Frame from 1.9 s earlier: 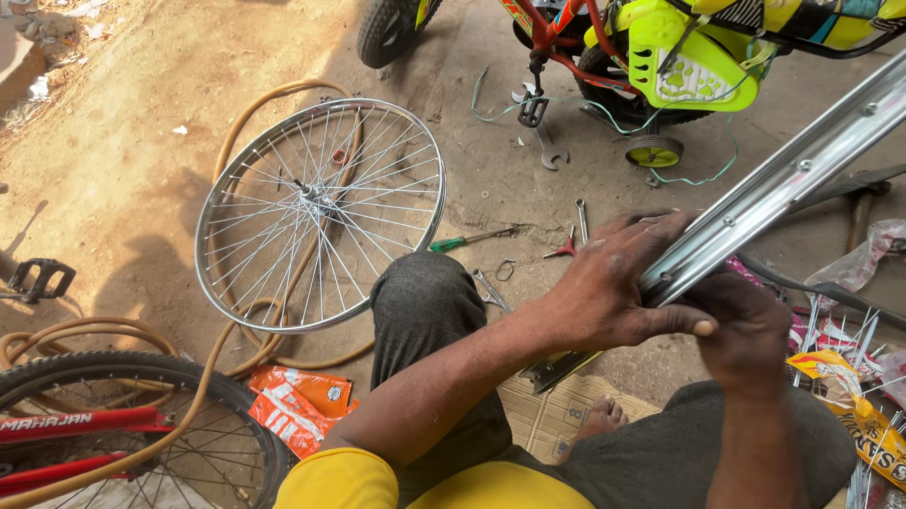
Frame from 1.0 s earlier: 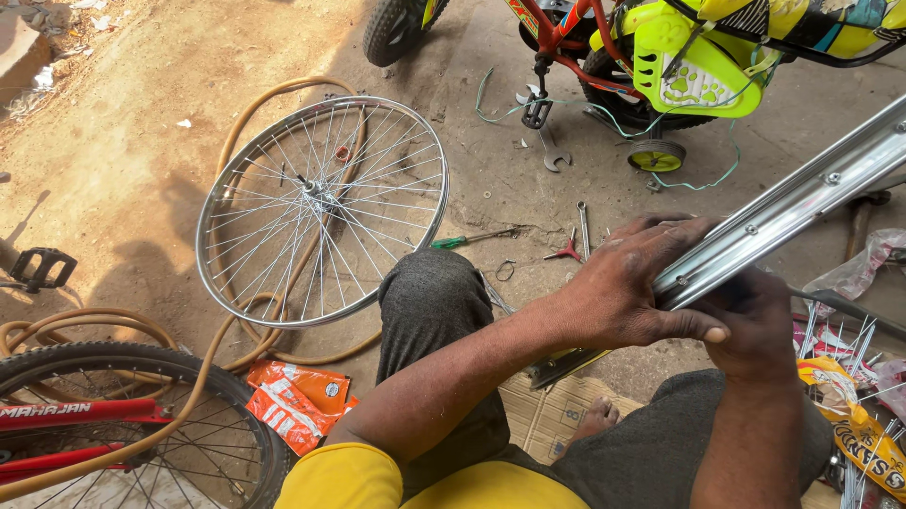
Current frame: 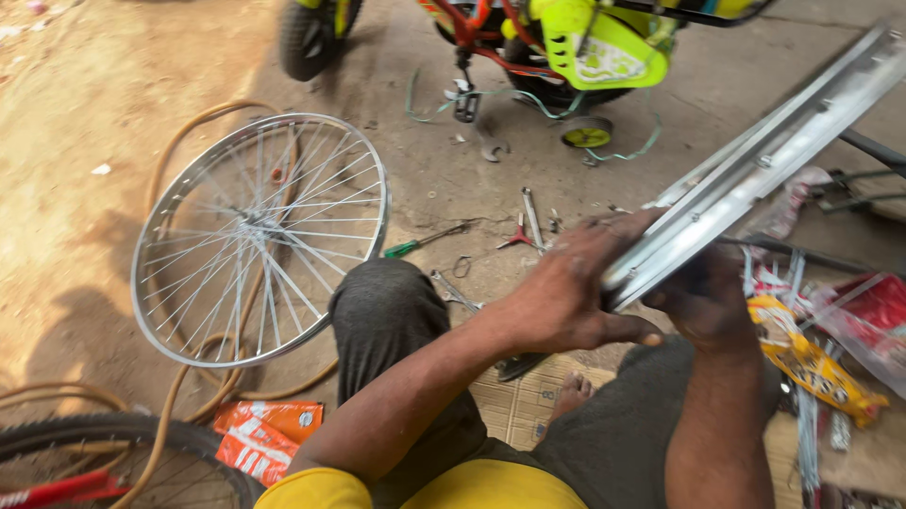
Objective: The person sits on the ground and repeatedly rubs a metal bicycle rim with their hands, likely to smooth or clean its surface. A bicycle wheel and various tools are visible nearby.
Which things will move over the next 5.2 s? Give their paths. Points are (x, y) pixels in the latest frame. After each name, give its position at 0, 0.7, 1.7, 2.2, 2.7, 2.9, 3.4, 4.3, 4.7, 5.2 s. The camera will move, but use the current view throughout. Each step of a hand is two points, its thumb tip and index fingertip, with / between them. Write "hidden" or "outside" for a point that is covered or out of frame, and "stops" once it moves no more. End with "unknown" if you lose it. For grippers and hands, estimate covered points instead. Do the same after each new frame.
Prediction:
silver spoked bicycle wheel rim: (715, 198) (671, 193) (634, 176) (620, 170) (622, 173) (620, 174) (639, 190) (648, 196) (675, 185) (720, 159)
left hand: (651, 347)/(652, 206) (639, 330)/(624, 198) (620, 291)/(583, 176) (617, 284)/(570, 178) (613, 296)/(579, 181) (612, 305)/(580, 188) (624, 332)/(592, 205) (636, 315)/(605, 200) (681, 331)/(638, 207) (710, 267)/(692, 150)
right hand: (663, 292)/(659, 252) (591, 275)/(636, 236) (623, 219)/(612, 195) (586, 264)/(589, 242) (568, 244)/(583, 215) (597, 240)/(595, 212) (584, 250)/(600, 221) (586, 264)/(590, 225) (632, 282)/(622, 268) (653, 246)/(632, 219)

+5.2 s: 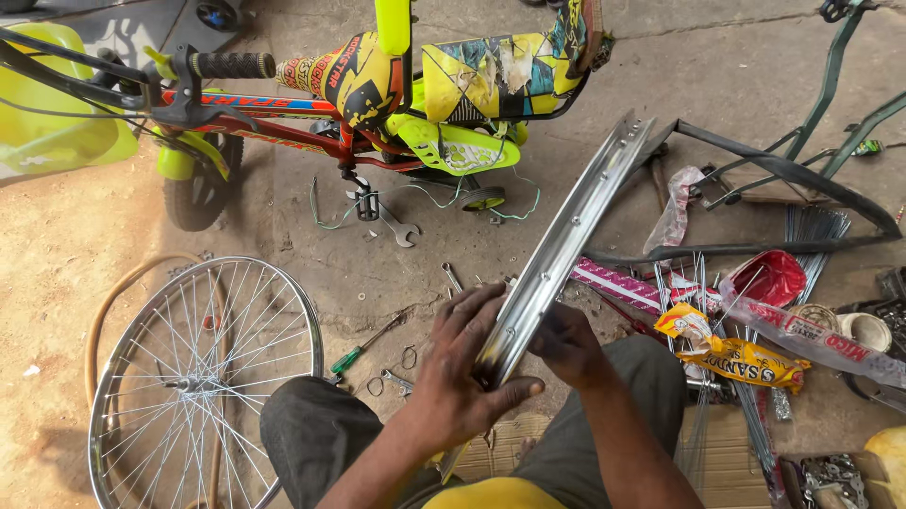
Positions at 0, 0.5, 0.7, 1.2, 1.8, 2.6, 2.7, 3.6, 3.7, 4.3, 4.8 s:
silver spoked bicycle wheel rim: (552, 269) (559, 277) (566, 294) (553, 314) (524, 309) (540, 308) (542, 309) (526, 319) (525, 314) (525, 307) (522, 319)
left hand: (544, 391)/(509, 294) (544, 396)/(519, 299) (552, 429)/(522, 327) (539, 457)/(505, 363) (523, 466)/(477, 367) (530, 467)/(491, 357) (532, 468)/(492, 357) (524, 473)/(481, 355) (525, 471)/(480, 356) (528, 459)/(481, 353) (522, 460)/(475, 352)
right hand: (533, 337)/(515, 311) (538, 345)/(524, 313) (540, 370)/(526, 340) (534, 392)/(522, 367) (514, 388)/(505, 342) (526, 386)/(516, 356) (509, 369)/(510, 340) (490, 399)/(490, 364) (499, 395)/(495, 365) (508, 379)/(495, 344) (490, 392)/(499, 369)

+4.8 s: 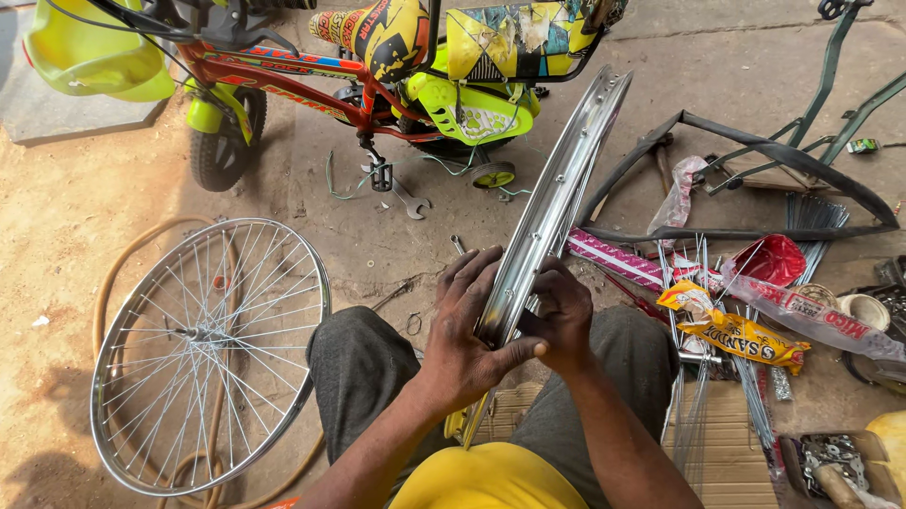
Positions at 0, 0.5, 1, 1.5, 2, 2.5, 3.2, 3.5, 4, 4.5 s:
silver spoked bicycle wheel rim: (545, 229) (547, 229) (536, 232) (538, 248) (543, 222) (558, 238) (546, 233) (557, 242) (543, 233) (535, 236)
left hand: (545, 351)/(500, 256) (551, 353)/(503, 257) (545, 367)/(497, 265) (480, 341)/(486, 284) (526, 357)/(497, 283) (560, 369)/(519, 268) (547, 359)/(512, 279) (534, 390)/(512, 327) (526, 358)/(489, 283) (536, 338)/(499, 253)
right hand: (509, 308)/(519, 287) (514, 293)/(513, 267) (512, 318)/(508, 287) (524, 302)/(524, 282) (525, 323)/(534, 312) (546, 313)/(529, 297) (530, 333)/(539, 315) (566, 285)/(574, 276) (540, 279)/(533, 262) (513, 310)/(511, 279)

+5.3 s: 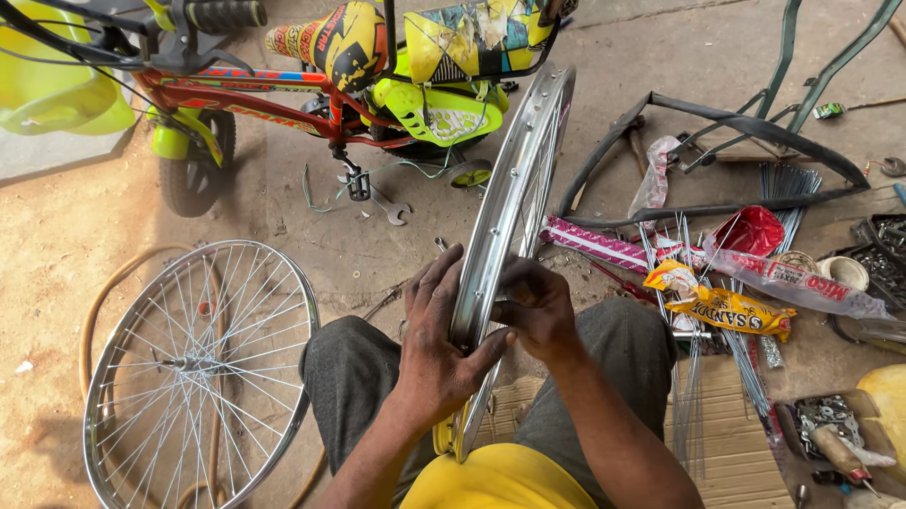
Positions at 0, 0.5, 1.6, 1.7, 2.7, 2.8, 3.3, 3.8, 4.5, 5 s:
left hand: (510, 334)/(465, 254) (505, 329)/(453, 249) (514, 342)/(462, 258) (517, 344)/(464, 261) (519, 348)/(467, 262) (520, 353)/(468, 265) (514, 343)/(464, 262) (516, 356)/(467, 263) (519, 357)/(467, 265) (521, 362)/(475, 266)
right hand: (487, 312)/(487, 286) (471, 307)/(473, 282) (495, 319)/(494, 287) (489, 326)/(496, 301) (502, 313)/(495, 276) (501, 303)/(503, 277) (467, 304)/(472, 267) (483, 334)/(501, 287) (492, 323)/(482, 282) (483, 316)/(496, 286)

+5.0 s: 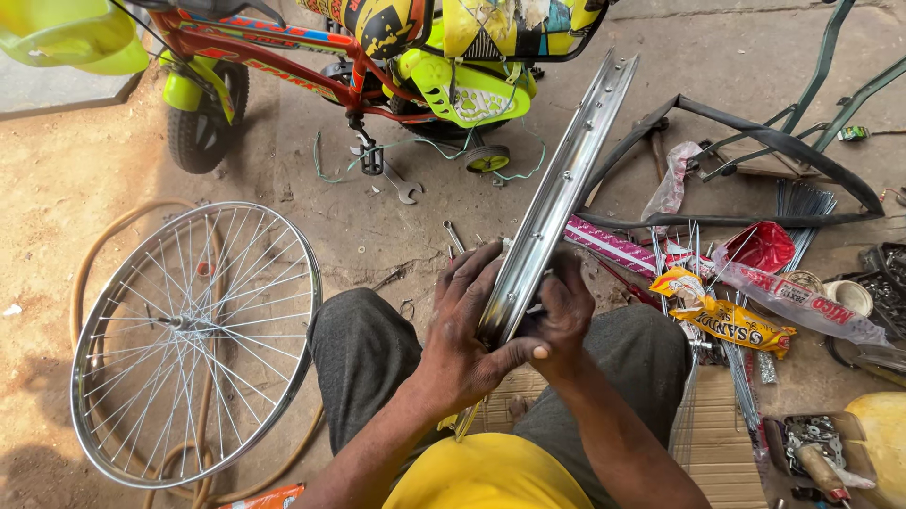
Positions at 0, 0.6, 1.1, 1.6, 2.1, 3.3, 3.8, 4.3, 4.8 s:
silver spoked bicycle wheel rim: (548, 219) (568, 227) (563, 233) (558, 229) (549, 221) (546, 222) (558, 212) (549, 230) (543, 228)
left hand: (548, 361)/(506, 257) (560, 366)/(519, 263) (554, 371)/(519, 266) (551, 364)/(518, 266) (549, 358)/(506, 256) (550, 365)/(509, 270) (550, 377)/(510, 281) (554, 376)/(515, 284) (538, 344)/(494, 274)
right hand: (505, 309)/(521, 279) (506, 312)/(513, 286) (522, 303)/(536, 279) (534, 291)/(542, 274) (526, 314)/(532, 281) (506, 324)/(524, 304) (524, 324)/(524, 287) (516, 325)/(510, 320) (525, 325)/(525, 297)

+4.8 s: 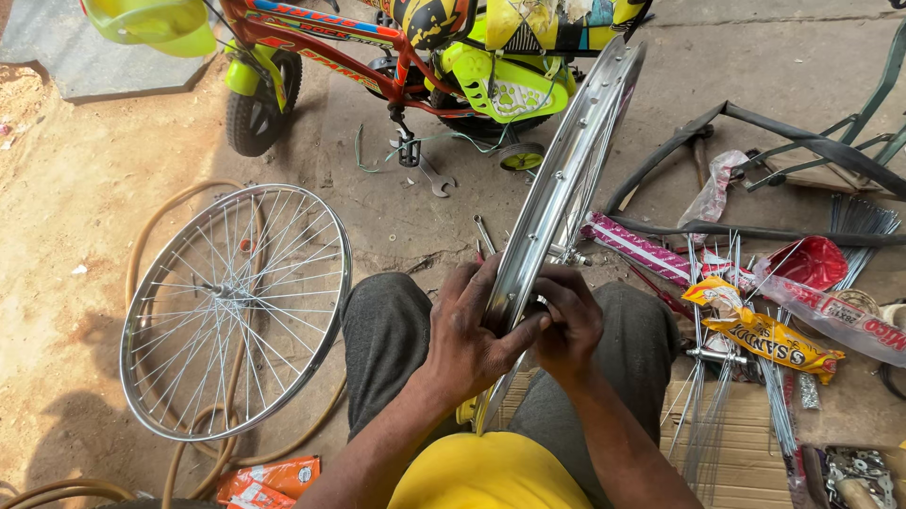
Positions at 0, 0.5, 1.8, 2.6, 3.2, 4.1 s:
left hand: (540, 326)/(501, 254) (536, 337)/(489, 257) (506, 254)/(506, 218) (498, 257)/(499, 223) (496, 259)/(500, 223) (551, 313)/(502, 222)
right hand: (529, 307)/(531, 281) (522, 300)/(526, 282) (512, 279)/(520, 253) (500, 275)/(502, 248) (500, 287)/(498, 271) (503, 286)/(494, 256)

